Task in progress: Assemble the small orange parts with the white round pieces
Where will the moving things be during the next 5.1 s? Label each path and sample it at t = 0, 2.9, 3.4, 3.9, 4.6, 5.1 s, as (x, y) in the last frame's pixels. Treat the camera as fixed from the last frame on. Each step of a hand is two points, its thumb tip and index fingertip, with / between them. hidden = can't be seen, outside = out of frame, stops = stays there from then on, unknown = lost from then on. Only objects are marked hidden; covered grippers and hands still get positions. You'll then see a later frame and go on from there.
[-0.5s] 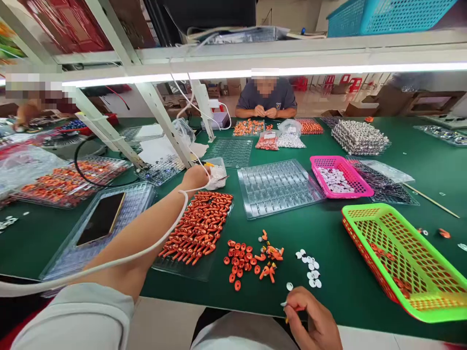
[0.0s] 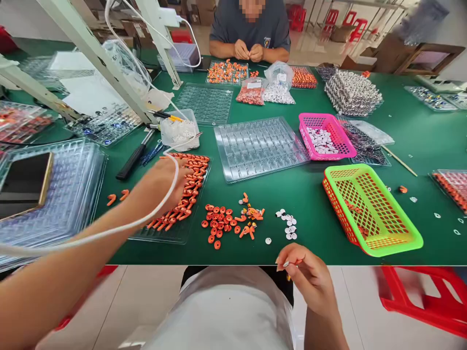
orange curved earbud part with white end and yellow tab: (287, 270) (273, 257) (303, 286) (302, 283) (269, 268) (251, 261)
small white round piece: hidden hidden hidden hidden (265, 233) (255, 240)
left hand: (188, 179)/(194, 174) (145, 187)/(149, 189) (283, 241)/(286, 243) (288, 238)/(285, 242) (266, 234)/(260, 237) (252, 232)/(255, 227)
right hand: (286, 263)/(286, 269) (272, 255)/(270, 256) (306, 282)/(304, 284) (302, 279)/(302, 280) (272, 268)/(271, 270) (256, 262)/(251, 261)

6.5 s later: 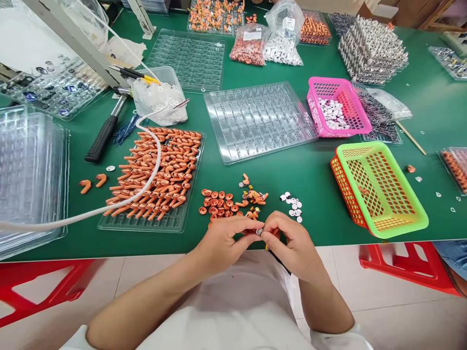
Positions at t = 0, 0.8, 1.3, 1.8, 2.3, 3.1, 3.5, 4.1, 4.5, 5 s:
left hand: (257, 233)/(267, 230) (254, 239)/(267, 232) (254, 239)/(260, 236) (254, 239)/(260, 239) (255, 239)/(267, 233) (256, 240)/(269, 236) (254, 239)/(266, 236) (235, 249)/(246, 222) (231, 221)/(240, 219) (241, 228)/(248, 231)
right hand: (264, 232)/(267, 243) (264, 234)/(267, 244) (262, 241)/(261, 239) (262, 244)/(260, 242) (263, 237)/(264, 239) (262, 239)/(265, 240) (259, 238)/(264, 241) (264, 247)/(254, 244) (261, 245)/(253, 244) (266, 244)/(257, 240)

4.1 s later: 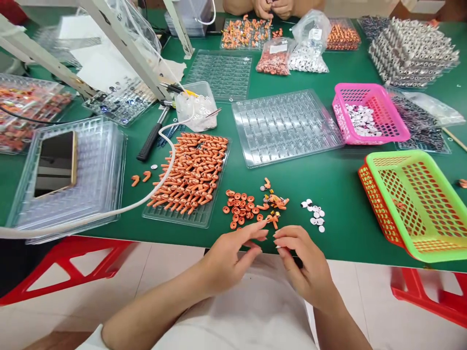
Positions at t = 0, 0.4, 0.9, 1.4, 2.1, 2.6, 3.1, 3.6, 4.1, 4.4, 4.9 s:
orange curved earbud part with white end and yellow tab: (280, 249) (279, 248) (282, 247) (279, 244) (283, 240) (283, 241) (282, 240) (282, 240) (282, 240) (280, 238) (278, 236)
small orange round cap: hidden hidden (268, 227) (273, 229) (276, 234) (277, 234) (277, 233) (277, 233) (276, 233) (275, 232) hidden
left hand: (256, 249)/(267, 224) (252, 222)/(260, 221) (263, 230)/(269, 233) (272, 234)/(278, 227) (276, 236)/(284, 232) (275, 237)/(287, 233) (274, 236)/(285, 232) (274, 235)/(284, 233) (273, 235)/(283, 232) (273, 236)/(282, 232) (273, 240)/(281, 231)
right hand: (284, 251)/(275, 247) (282, 249)/(274, 247) (287, 248)/(278, 243) (282, 246)/(275, 239) (284, 236)/(283, 241) (284, 236)/(285, 244) (279, 234)/(281, 242) (279, 233)/(281, 241) (279, 233)/(282, 242) (278, 233)/(281, 240) (281, 235)/(280, 240)

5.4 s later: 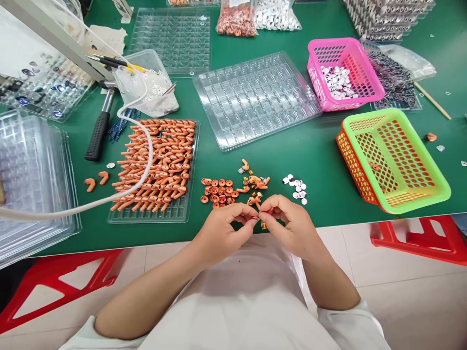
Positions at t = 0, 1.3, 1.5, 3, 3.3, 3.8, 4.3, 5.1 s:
left hand: (255, 221)/(260, 220) (253, 219)/(261, 214) (255, 221)/(264, 211) (252, 221)/(261, 217) stops
right hand: (263, 215)/(261, 214) (262, 217)/(261, 217) (264, 217)/(262, 218) (262, 221)/(266, 228) (264, 221)/(268, 227) (264, 220)/(268, 226) (264, 219)/(272, 225) (261, 219)/(264, 225)

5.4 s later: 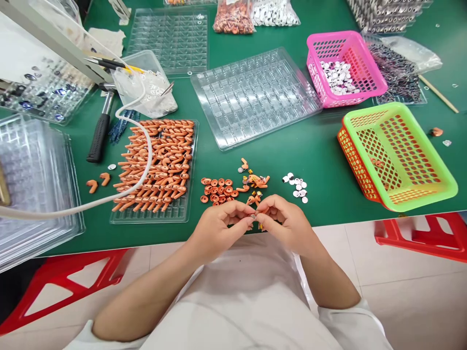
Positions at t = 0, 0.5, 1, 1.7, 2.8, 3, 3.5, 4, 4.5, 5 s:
right hand: (259, 217)/(260, 215) (260, 217)/(259, 217) (261, 216)/(259, 216) (263, 214)/(262, 216) (264, 219)/(266, 226) (265, 220)/(268, 225) (264, 218)/(266, 224) (261, 218)/(264, 224) stops

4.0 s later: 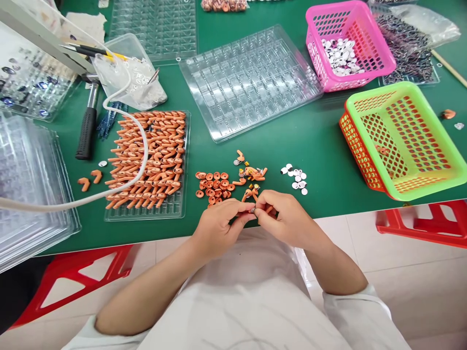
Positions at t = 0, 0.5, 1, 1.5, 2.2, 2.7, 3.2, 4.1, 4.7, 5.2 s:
orange curved earbud part with white end and yellow tab: (261, 209) (258, 216) (259, 211) (260, 211) (260, 207) (260, 210) (266, 212) (260, 214) (262, 221) (259, 224)
small orange round cap: hidden hidden hidden hidden hidden hidden (255, 214) (267, 213) (268, 217) (264, 215)
left hand: (251, 213)/(256, 209) (250, 216)/(254, 211) (250, 217)/(253, 211) (253, 216)/(258, 215) (248, 214)/(256, 216) (255, 211)/(259, 204) (254, 217)/(262, 210) (261, 209)/(264, 208) (264, 221)/(264, 219) (268, 220)/(262, 208)
right hand: (258, 212)/(262, 218) (256, 212)/(258, 218) (254, 213)/(259, 216) (257, 210)/(256, 206) (258, 208)/(258, 206) (262, 209)/(261, 208) (261, 213)/(266, 216) (275, 215)/(272, 212) (274, 210)/(266, 207) (267, 213)/(264, 210)

